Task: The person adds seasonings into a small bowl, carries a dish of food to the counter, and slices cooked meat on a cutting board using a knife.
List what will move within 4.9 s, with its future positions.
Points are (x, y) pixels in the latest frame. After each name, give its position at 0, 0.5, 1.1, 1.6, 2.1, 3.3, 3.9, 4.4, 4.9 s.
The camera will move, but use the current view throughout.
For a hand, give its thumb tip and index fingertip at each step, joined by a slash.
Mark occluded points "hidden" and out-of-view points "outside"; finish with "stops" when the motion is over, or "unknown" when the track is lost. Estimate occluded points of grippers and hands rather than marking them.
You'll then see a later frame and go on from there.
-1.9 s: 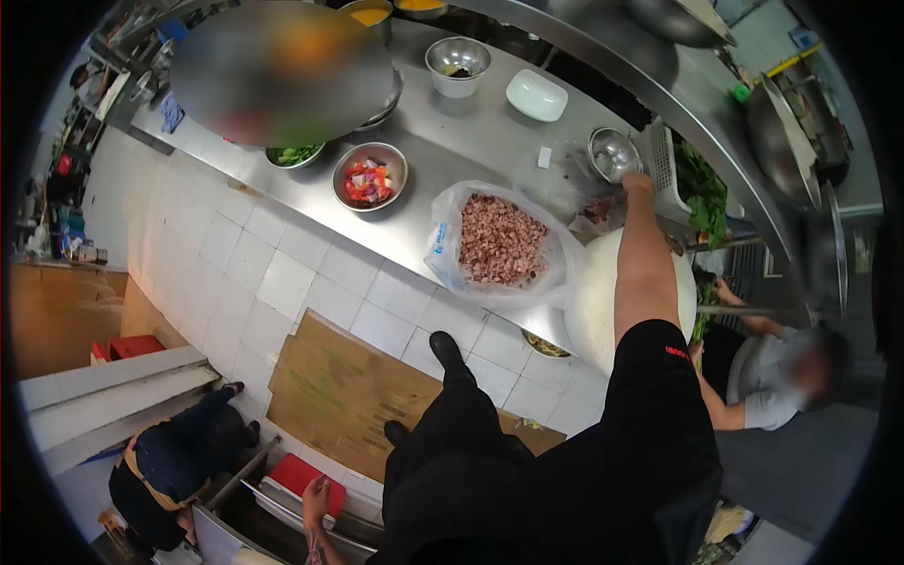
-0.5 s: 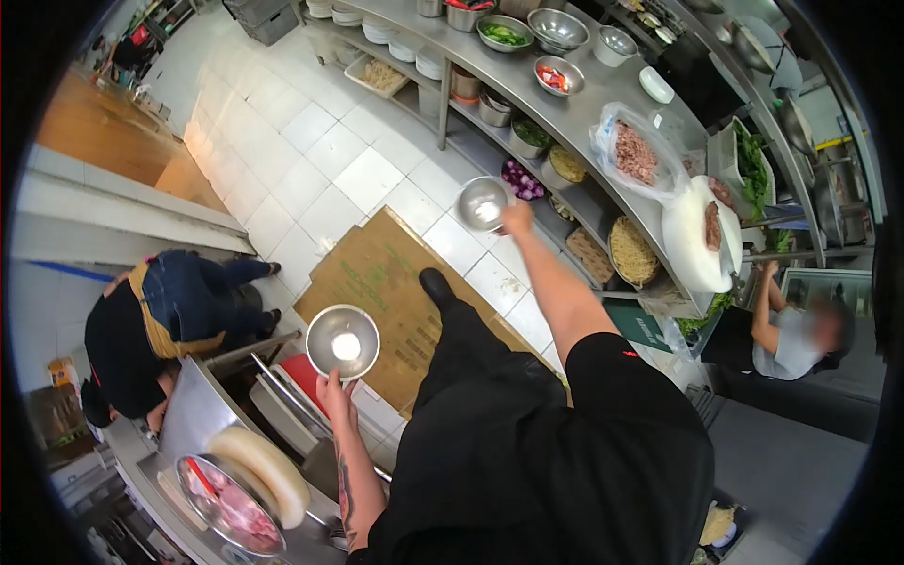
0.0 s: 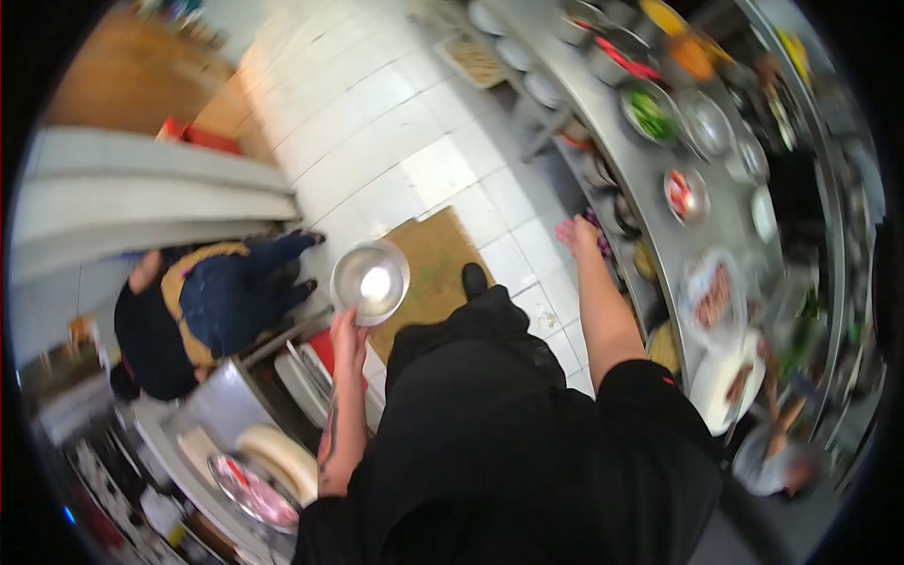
small empty steel bowl: (370, 282) (387, 84) (369, 19) outside outside stops
left hand: (351, 304)/(354, 295) (336, 90)/(342, 92) (216, 38)/(217, 40) (233, 140)/(238, 150) (214, 92)/(220, 98) (285, 96)/(281, 102) (329, 92)/(325, 92) (314, 108)/(306, 105) (332, 86)/(325, 92)
right hand: (573, 211)/(569, 214) (393, 56)/(400, 57) (378, 4)/(381, 5) outside unknown

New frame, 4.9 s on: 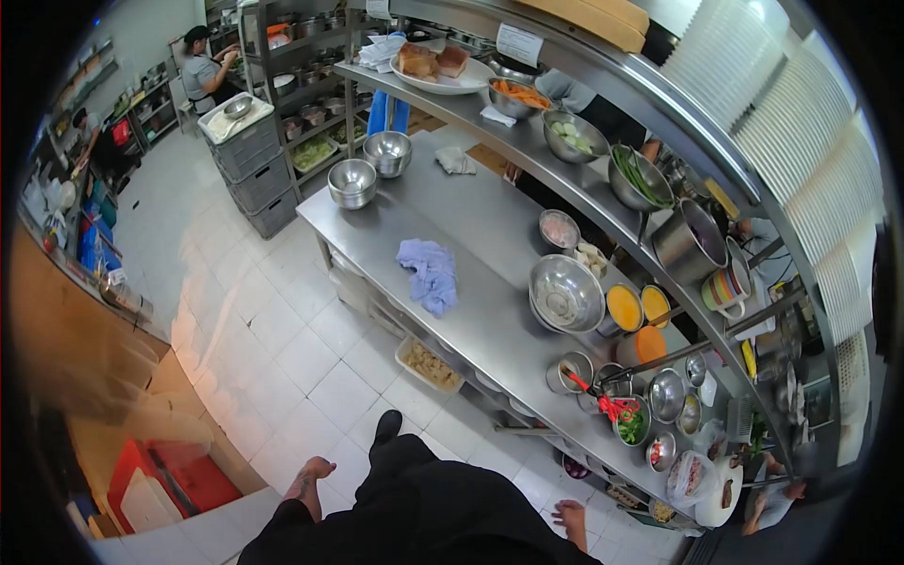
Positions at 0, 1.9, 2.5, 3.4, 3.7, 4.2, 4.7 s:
round white paper tub: hidden hidden (552, 343) (483, 316) (483, 314) (483, 314) (490, 312)
left hand: (335, 457)/(325, 457) (695, 135)/(766, 83) (511, 354)/(514, 344) (454, 311)/(454, 315) (449, 327)/(446, 323) (419, 337)/(418, 336) (473, 302)/(466, 306)
right hand: (554, 503)/(559, 500) (832, 299)/(835, 285) (793, 282)/(801, 250) (515, 412)/(516, 414) (532, 422)/(533, 410) (536, 406)/(536, 405) (516, 417)/(518, 411)

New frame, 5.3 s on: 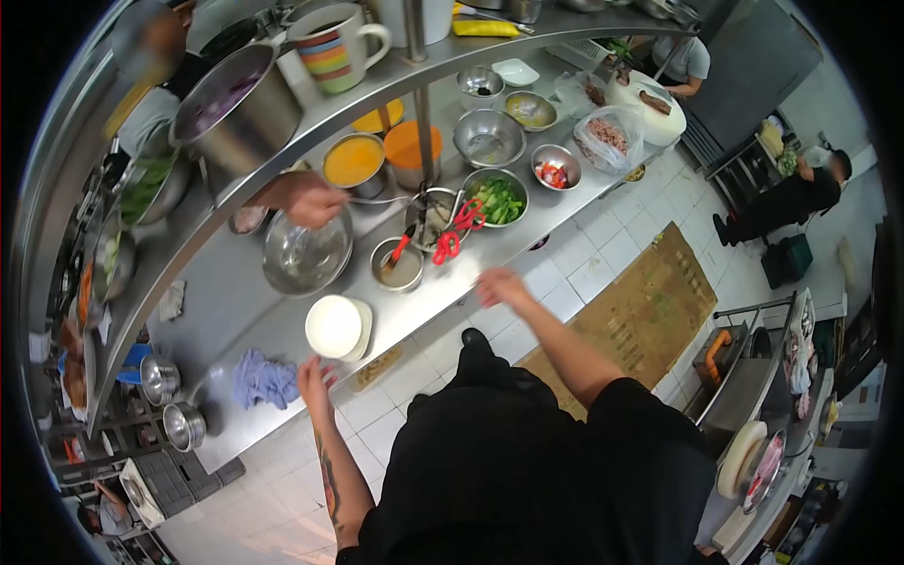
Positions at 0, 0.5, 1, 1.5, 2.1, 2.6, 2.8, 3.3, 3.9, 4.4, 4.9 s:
round white paper tub: (335, 326) (335, 326) (332, 328) hidden hidden hidden hidden hidden hidden hidden (295, 340)
steel bowl of chopped red peppers and onion: (555, 168) (564, 173) (354, 323) (300, 343) (278, 337) stops
steel bowl with yellow egg residue: (531, 110) (531, 110) (531, 110) (531, 110) (531, 110) (566, 100) (692, 167) (792, 377) hidden hidden hidden
left hand: (314, 355)/(319, 356) (326, 356)/(324, 353) (323, 344)/(327, 342) (302, 363)/(307, 360) (602, 223)/(596, 214) (574, 119)/(569, 119) (685, 170)/(681, 166) (766, 254)/(763, 252) (723, 189)/(714, 185) (643, 211)/(629, 207) (631, 210)/(624, 196)
right hand: (486, 268)/(480, 274) (583, 182)/(585, 181) (384, 306)/(382, 297) (429, 337)/(433, 316) (665, 321)/(664, 315) (703, 289)/(700, 289) (736, 252)/(736, 251) (787, 380)/(775, 380) (768, 200)/(765, 173) (688, 311)/(689, 317) (660, 132)/(652, 136)

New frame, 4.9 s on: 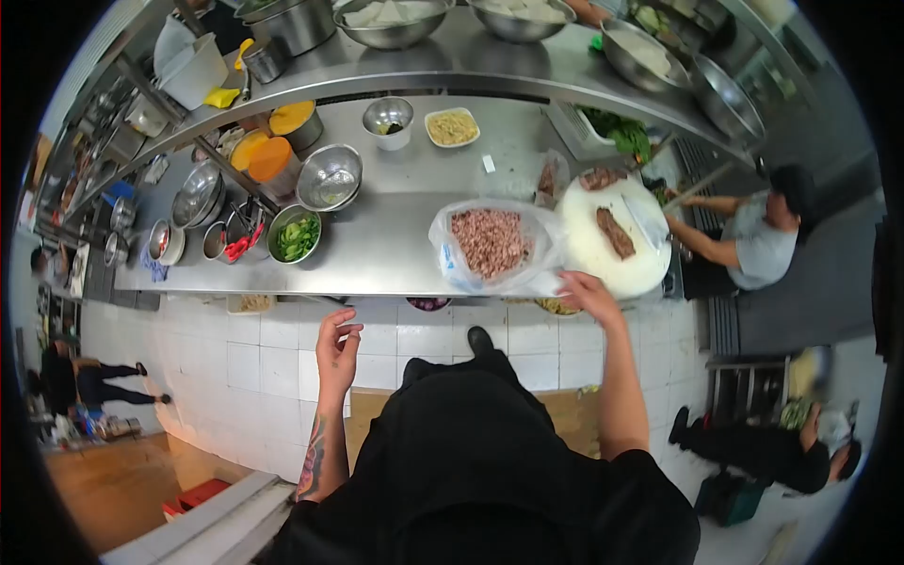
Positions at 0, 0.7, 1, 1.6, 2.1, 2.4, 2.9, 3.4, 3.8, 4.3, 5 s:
white square fried rice dish: (452, 127) (451, 129) (456, 143) (213, 321) (113, 356) (107, 346) (83, 330) (67, 343) (63, 347) (57, 362) (55, 385)
left hand: (355, 330)/(352, 310) (415, 514)/(414, 514) (412, 509)/(418, 511) (219, 440)/(209, 435) (288, 479)/(303, 481) (211, 441)/(225, 448) (112, 406)/(120, 408) (143, 417)/(150, 420) (64, 369)/(65, 368) (59, 372)/(61, 370) (57, 393)/(58, 391)
right hand: (567, 276)/(560, 274) (466, 134)/(462, 134) (472, 142)/(477, 144) (227, 299)/(226, 298) (116, 338)/(116, 341) (110, 332)/(113, 335) (86, 318)/(87, 320) (69, 333)/(70, 336) (65, 338)/(66, 340) (58, 352)/(59, 355) (53, 373)/(55, 375)

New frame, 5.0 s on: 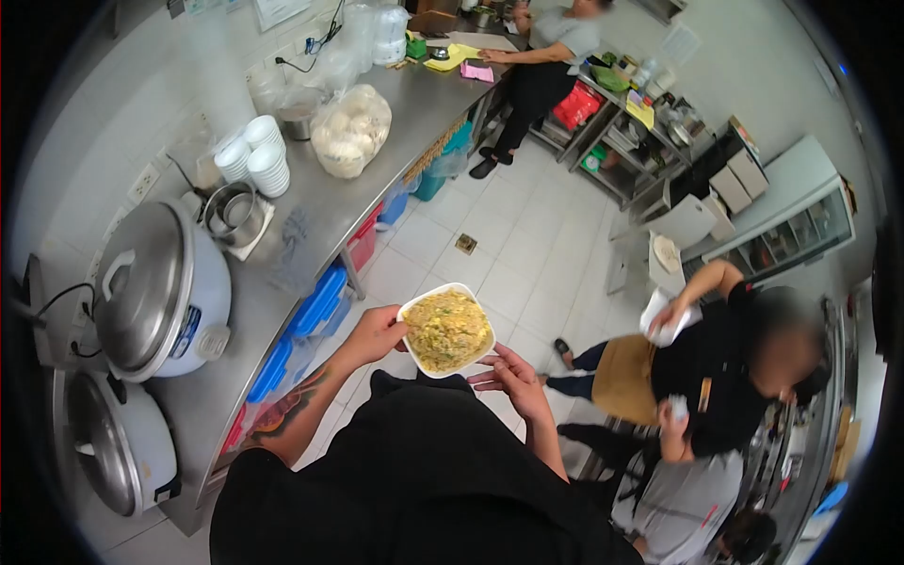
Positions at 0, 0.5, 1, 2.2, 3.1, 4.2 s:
white square fried rice dish: (445, 329) (415, 168) (401, 119) (402, 90) (402, 90) hidden
left hand: (407, 322)/(416, 319) (396, 179)/(400, 179) (402, 128)/(400, 130) (505, 310)/(506, 316) (531, 408)/(529, 401) (486, 552)/(491, 550)
right hand: (499, 358)/(489, 340) (551, 177)/(545, 174) (561, 262)/(559, 266) (544, 151)/(539, 154) (406, 254)/(404, 260) (326, 545)/(327, 535)

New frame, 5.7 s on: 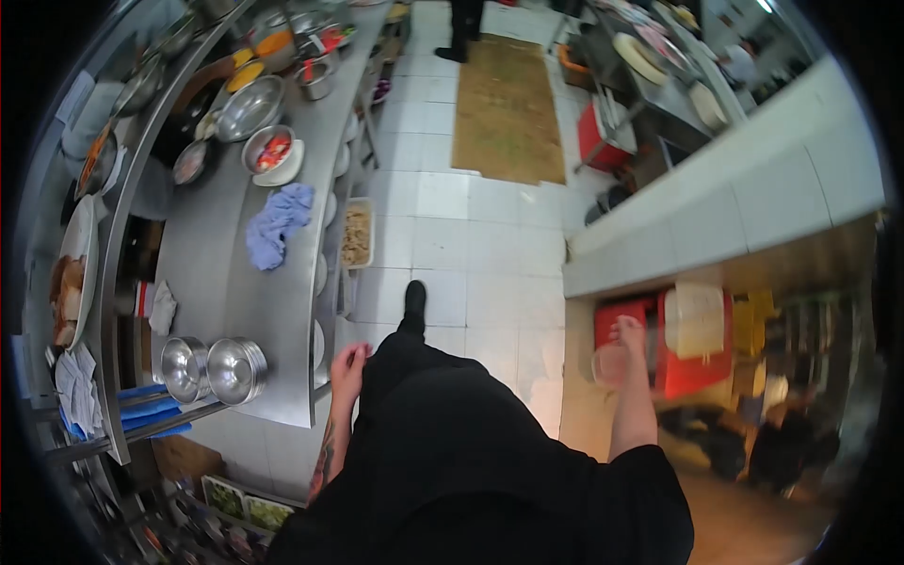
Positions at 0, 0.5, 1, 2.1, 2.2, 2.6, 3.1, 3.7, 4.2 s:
left hand: (361, 344)/(366, 342) (391, 147)/(390, 150) (396, 219)/(392, 232) (447, 271)/(450, 280) (420, 278)/(421, 283) (382, 253)/(380, 257) (432, 401)/(429, 401) (423, 352)/(418, 354) (306, 235)/(299, 224)
right hand: (618, 313)/(616, 313) (522, 307)/(519, 312) (588, 127)/(586, 127) (566, 126)/(563, 124) (570, 142)/(567, 141) (588, 195)/(584, 194) (595, 305)/(595, 305) (601, 307)/(599, 306) (579, 325)/(578, 327)

